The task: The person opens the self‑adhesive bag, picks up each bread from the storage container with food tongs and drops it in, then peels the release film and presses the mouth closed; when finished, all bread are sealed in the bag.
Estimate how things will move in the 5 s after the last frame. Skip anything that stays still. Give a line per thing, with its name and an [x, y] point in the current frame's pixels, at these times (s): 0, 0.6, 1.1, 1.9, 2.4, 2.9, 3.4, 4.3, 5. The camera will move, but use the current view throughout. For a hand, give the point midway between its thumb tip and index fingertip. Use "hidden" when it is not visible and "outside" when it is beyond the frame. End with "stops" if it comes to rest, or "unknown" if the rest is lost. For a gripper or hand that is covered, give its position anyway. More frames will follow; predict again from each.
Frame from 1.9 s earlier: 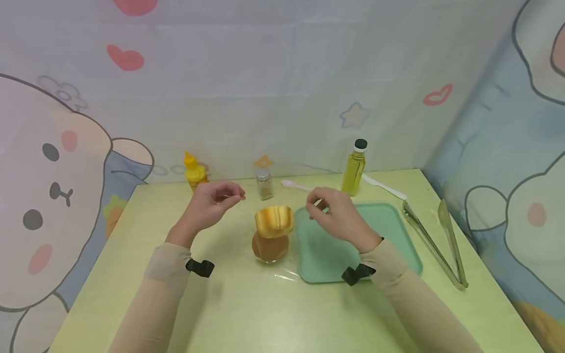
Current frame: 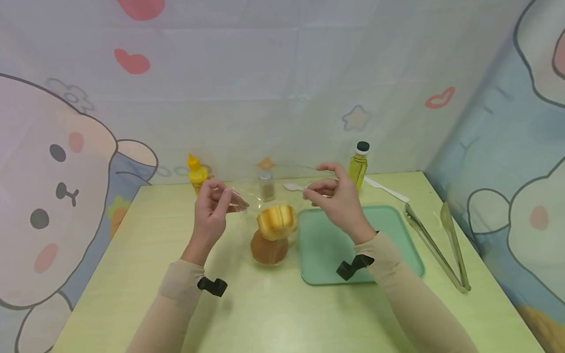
clear plastic bag with two breads: [273, 229] [269, 232] [261, 238] [268, 221] [271, 233] [270, 234] [272, 235] [276, 239] [277, 238]
left hand: [231, 190] [231, 194] [236, 195] [224, 191] [221, 193] [219, 195] [236, 188] [285, 187] [283, 190]
right hand: [306, 182] [293, 194] [285, 196] [294, 191] [292, 193] [289, 195] stops

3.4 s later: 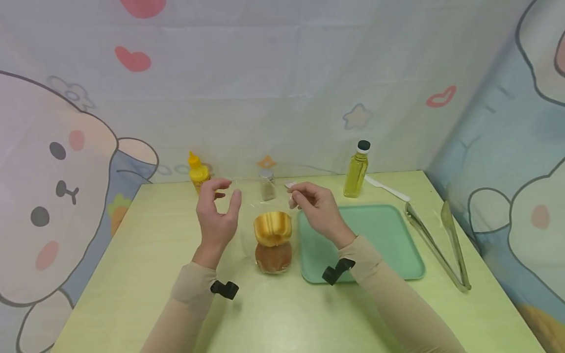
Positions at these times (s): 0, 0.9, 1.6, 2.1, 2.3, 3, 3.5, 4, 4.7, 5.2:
thin clear release film strip: hidden hidden hidden hidden hidden [280, 184] [278, 190] [268, 188] [264, 192] [246, 190]
left hand: [236, 186] [285, 186] [283, 189] [282, 187] [281, 185] [267, 177] [264, 185] [245, 180] [238, 187] [215, 186]
right hand: [288, 192] [286, 193] [286, 193] [286, 194] [284, 194] [289, 194] [293, 194] [293, 194] [295, 193] [301, 191]

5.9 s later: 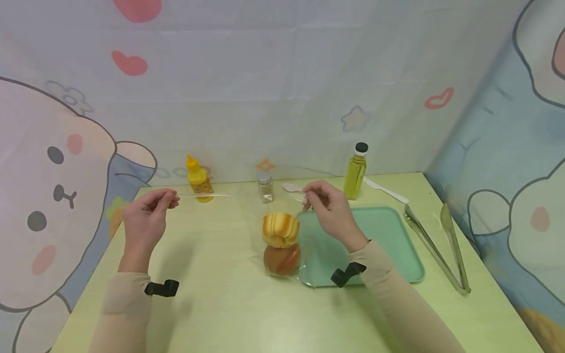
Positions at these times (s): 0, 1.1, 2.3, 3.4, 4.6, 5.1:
thin clear release film strip: [207, 195] [158, 207] [184, 251] stops
left hand: [180, 192] [129, 211] [183, 218] [261, 186] [263, 182] [239, 188]

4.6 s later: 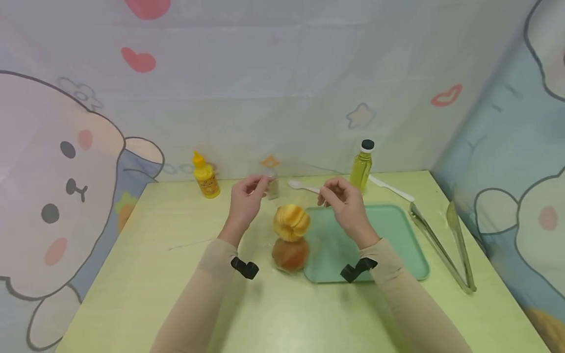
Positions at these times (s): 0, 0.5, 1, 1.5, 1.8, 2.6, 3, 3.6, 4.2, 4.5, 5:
clear plastic bag with two breads: [290, 230] [278, 231] [276, 228] [274, 229] [274, 229] [274, 230] [276, 232] [276, 232] [273, 225] [274, 227] [275, 237]
left hand: [269, 178] [245, 184] [241, 190] [245, 194] [241, 195] [236, 199] [234, 204] [237, 204] [240, 201] [249, 200] [258, 204]
right hand: [316, 190] [316, 186] [312, 184] [305, 186] [306, 188] [309, 188] [314, 192] [312, 194] [309, 193] [307, 193] [278, 199]

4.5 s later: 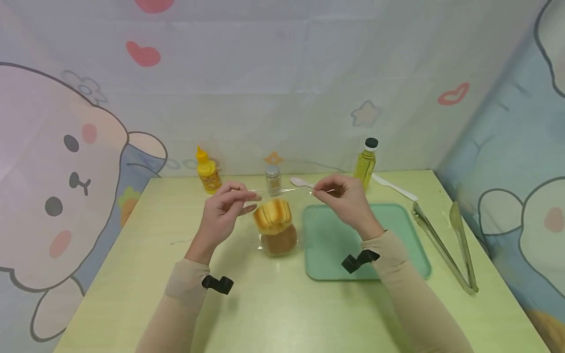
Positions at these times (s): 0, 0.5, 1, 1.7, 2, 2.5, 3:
clear plastic bag with two breads: [276, 225] [277, 234] [272, 237] [267, 244] stops
right hand: [310, 191] [280, 197] [282, 209] [297, 201] stops

